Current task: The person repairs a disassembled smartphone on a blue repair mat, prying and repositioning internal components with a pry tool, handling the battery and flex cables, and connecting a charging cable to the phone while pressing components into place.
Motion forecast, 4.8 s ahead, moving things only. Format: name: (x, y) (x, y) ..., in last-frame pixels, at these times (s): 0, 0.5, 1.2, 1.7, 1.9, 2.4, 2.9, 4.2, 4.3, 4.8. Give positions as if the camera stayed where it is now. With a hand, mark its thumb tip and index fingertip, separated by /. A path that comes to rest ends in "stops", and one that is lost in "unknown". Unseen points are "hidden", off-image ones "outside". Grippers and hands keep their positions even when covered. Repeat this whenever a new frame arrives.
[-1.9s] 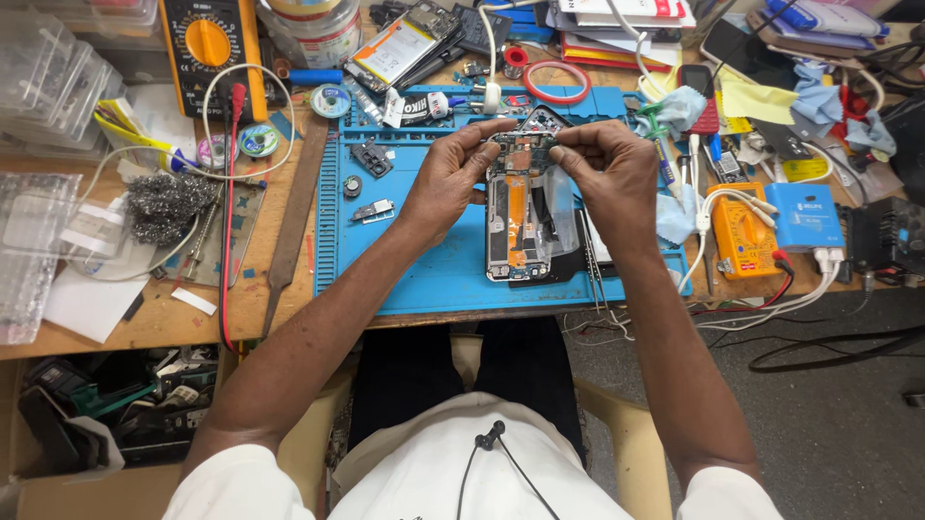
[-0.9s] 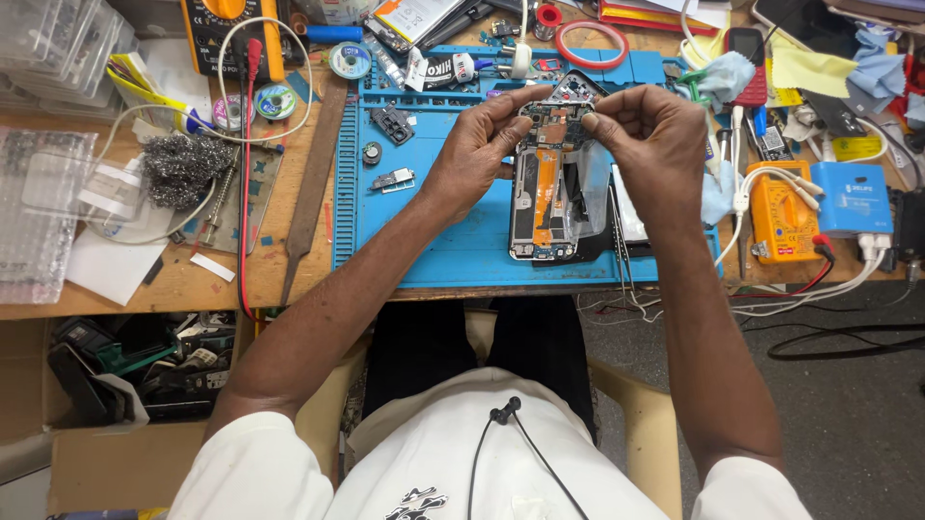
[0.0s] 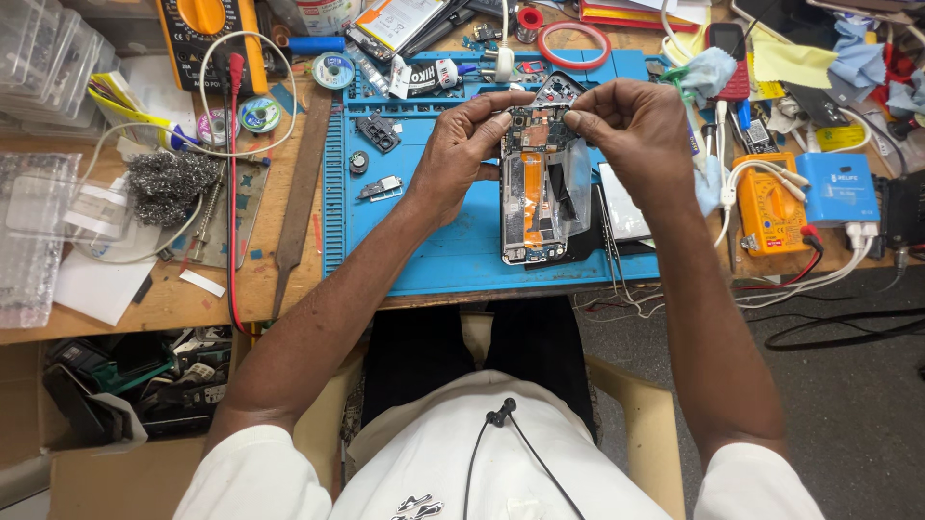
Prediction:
left hand: (510, 116)/(533, 99) (508, 113)/(531, 103) (514, 109)/(537, 103) (514, 126)/(533, 107) (518, 130)/(538, 108) (515, 130)/(542, 111) (517, 127)/(544, 106) (515, 131)/(526, 112) (511, 135)/(523, 120) (499, 126)/(508, 112)
right hand: (569, 119)/(575, 110) (570, 123)/(573, 113) (564, 119)/(574, 109) (561, 117)/(569, 108) (560, 123)/(567, 113) (562, 135)/(563, 112) (559, 135)/(559, 109) (568, 193)/(574, 192) (567, 190)/(573, 191) (523, 213)/(530, 205)

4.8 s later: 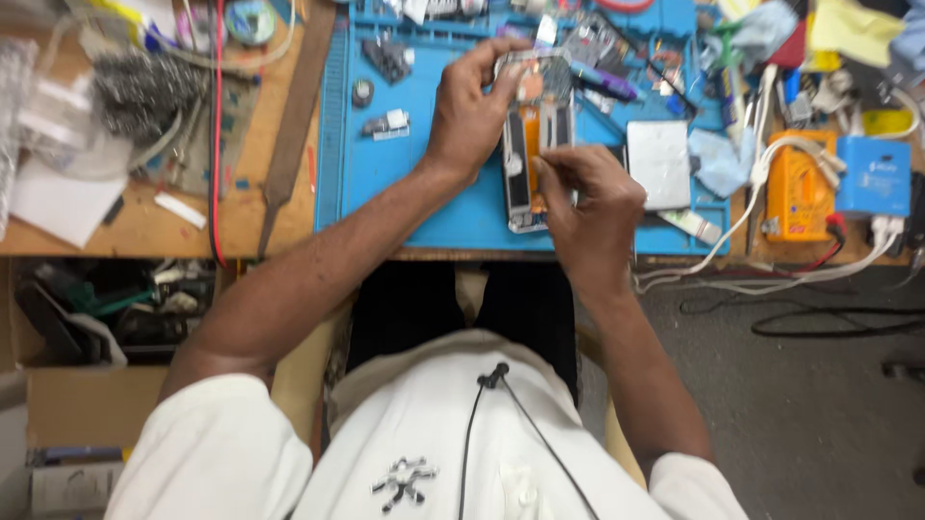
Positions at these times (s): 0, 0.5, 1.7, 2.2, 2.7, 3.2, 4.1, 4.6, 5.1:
disassembled smartphone: (536, 140) (533, 140) (532, 117) (529, 134) (528, 151) (517, 148) (520, 128) (525, 135) (517, 132)
left hand: (522, 64)/(534, 49) (517, 70)/(532, 54) (508, 65)/(522, 46) (514, 68)/(526, 49) (509, 74)/(524, 57) (501, 70)/(515, 50) (498, 62)/(512, 40) (507, 59)/(526, 24) (500, 62)/(519, 26)
right hand: (539, 167)/(547, 160) (560, 183)/(551, 152) (458, 235)/(504, 141) (486, 224)/(552, 137) (541, 113)/(530, 94) (529, 119)/(510, 102) (676, 69)/(679, 47) (527, 98)/(529, 79) (529, 111)/(519, 86)

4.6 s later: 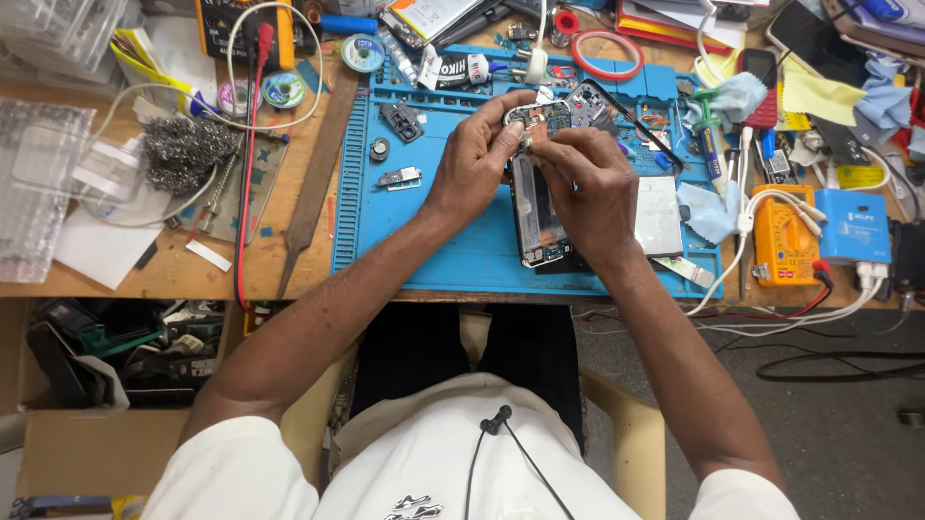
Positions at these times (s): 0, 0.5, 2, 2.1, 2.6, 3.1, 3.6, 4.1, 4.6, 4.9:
disassembled smartphone: (536, 188) (529, 185) (534, 187) (524, 169) (541, 175) (545, 167) (525, 156) (522, 154) (524, 155) (517, 151)
silver phone battery: (658, 217) (658, 217) (658, 217) (658, 217) (666, 215) (741, 220) (608, 188) (671, 153) (650, 156) (551, 164)
left hand: (520, 122)/(536, 93) (513, 125)/(529, 94) (532, 133)/(528, 100) (512, 129)/(505, 96) (519, 183)/(509, 91) (525, 157)/(516, 103) (504, 141)/(507, 103) (495, 142)/(493, 99) (500, 170)/(491, 96) (500, 173)/(490, 93)
right hand: (539, 156)/(541, 140) (540, 167)/(531, 146) (581, 148)/(630, 77) (651, 159)/(701, 104) (670, 220)/(681, 192) (788, 240)/(754, 178) (630, 183)/(624, 167) (674, 166)/(712, 99) (664, 171)/(722, 115) (562, 139)/(569, 122)

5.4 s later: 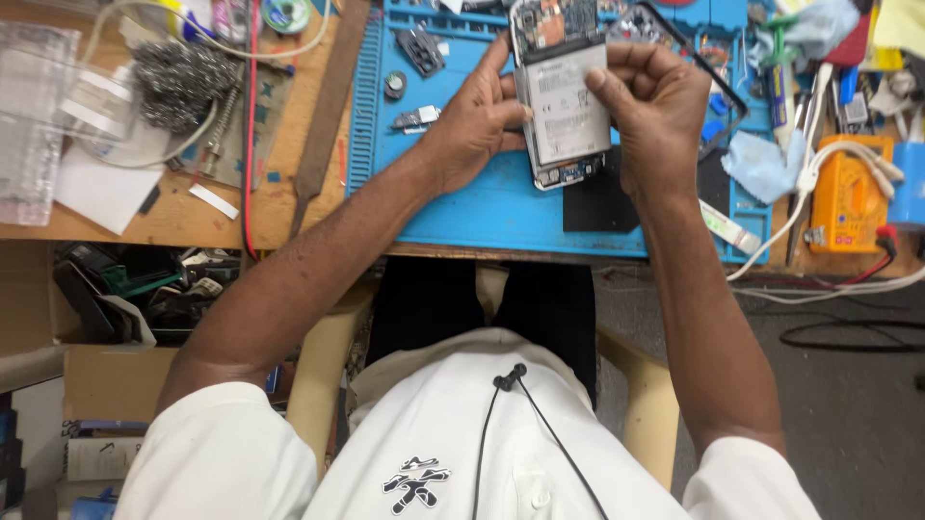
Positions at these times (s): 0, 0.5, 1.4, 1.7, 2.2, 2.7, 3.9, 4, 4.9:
disassembled smartphone: (561, 95) (559, 101) (551, 102) (570, 100) (583, 110) (582, 110) (585, 114) stops
silver phone battery: (567, 103) (566, 107) (560, 118) (575, 115) (588, 132) (586, 133) (592, 140) (596, 140) (603, 140)
left hand: (529, 114)/(514, 25) (526, 114)/(513, 21) (544, 115)/(534, 44) (566, 102)/(567, 32) (591, 79)/(590, 50) (605, 67)/(596, 47) (604, 59)/(600, 48) (596, 41)/(596, 48) (587, 41)/(593, 37)
right hand: (591, 73)/(599, 57) (586, 79)/(594, 61) (560, 122)/(605, 82) (585, 123)/(599, 78) (627, 71)/(632, 44) (626, 64)/(634, 39) (630, 64)/(636, 47) (645, 49)/(637, 30) (636, 42)/(634, 30)

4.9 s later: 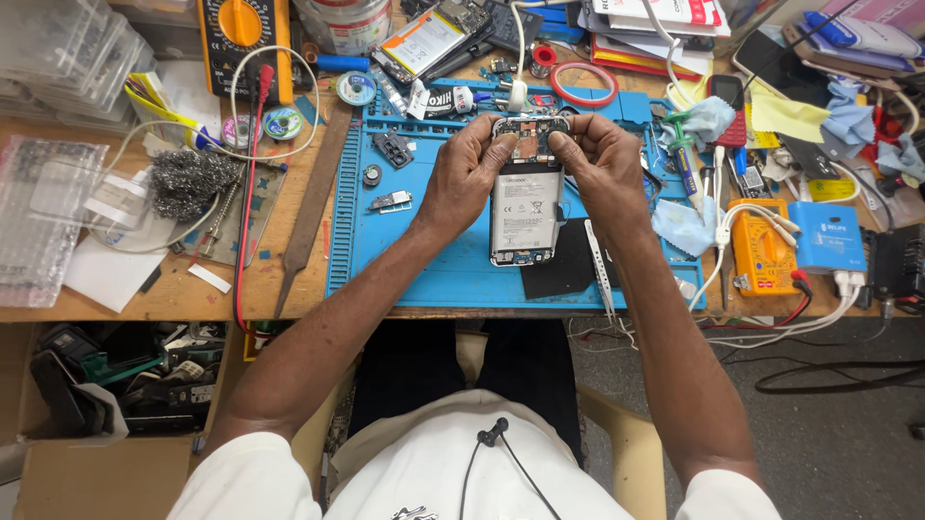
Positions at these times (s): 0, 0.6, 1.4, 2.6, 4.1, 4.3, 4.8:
disassembled smartphone: (528, 192) (531, 191) (527, 189) (530, 196) (514, 256) (569, 291) (680, 400)
silver phone battery: (526, 208) (528, 207) (525, 205) (528, 214) (513, 252) (569, 306) (680, 409)
white charging cable: (781, 338) (781, 338) (781, 338) (781, 338) (781, 338) (819, 403) (776, 472)
left hand: (515, 137)/(520, 134) (518, 134)/(523, 135) (514, 132)/(518, 135) (522, 145)/(529, 144) (522, 291)/(514, 236) (575, 347)/(567, 280) (682, 446)/(672, 383)
right hand: (552, 137)/(551, 128) (548, 135)/(559, 104) (542, 110)/(536, 110) (547, 201)/(542, 187) (795, 376)/(790, 369) (794, 360)/(804, 359) (686, 452)/(670, 439)

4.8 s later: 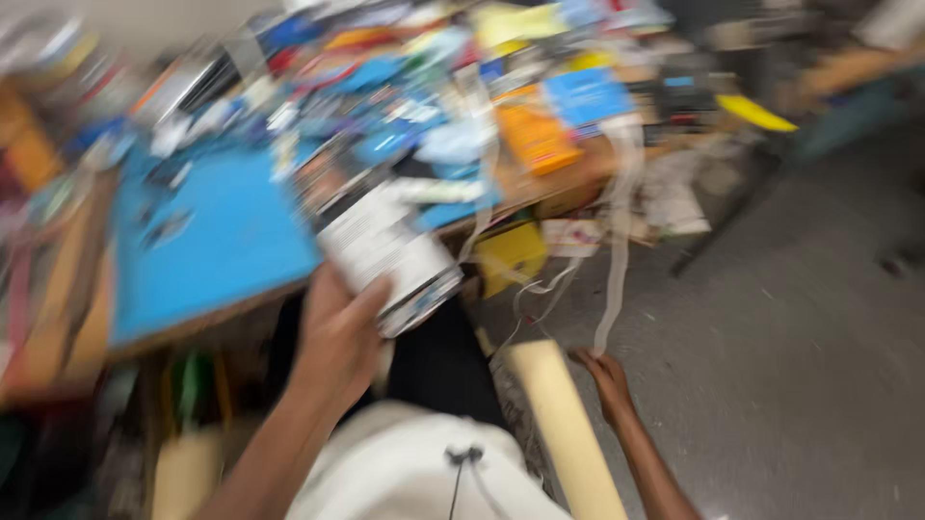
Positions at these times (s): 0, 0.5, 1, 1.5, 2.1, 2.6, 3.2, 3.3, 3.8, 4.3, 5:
disassembled smartphone: (376, 238) (377, 277) (315, 294) (238, 322) (249, 334) (235, 323) (212, 294) (205, 280) (361, 286) (411, 294) (439, 265)
silver phone battery: (383, 248) (384, 282) (323, 298) (246, 325) (251, 331) (244, 324) (233, 300) (226, 285) hidden hidden hidden
white charging cable: (613, 303) (638, 342) (659, 349) (507, 453) (444, 491) (470, 514) (517, 424) (515, 415) (560, 362) (513, 407) (532, 379)
left hand: (388, 283)/(377, 230) (414, 326)/(381, 267) (347, 331)/(320, 282) (277, 348)/(248, 308) (282, 357)/(257, 319) (296, 352)/(254, 313) (301, 329)/(237, 296) (297, 322)/(231, 286) (424, 357)/(374, 300) (394, 274)/(391, 255) (421, 238)/(420, 223)
right hand: (572, 344)/(562, 342) (667, 431)/(653, 437) (705, 374)/(687, 384) (453, 410)/(440, 397) (332, 379)/(327, 365) (348, 375)/(334, 374) (339, 407)/(343, 372) (334, 471)/(336, 449) (416, 339)/(419, 297) (441, 312)/(431, 294) (454, 297)/(451, 281)

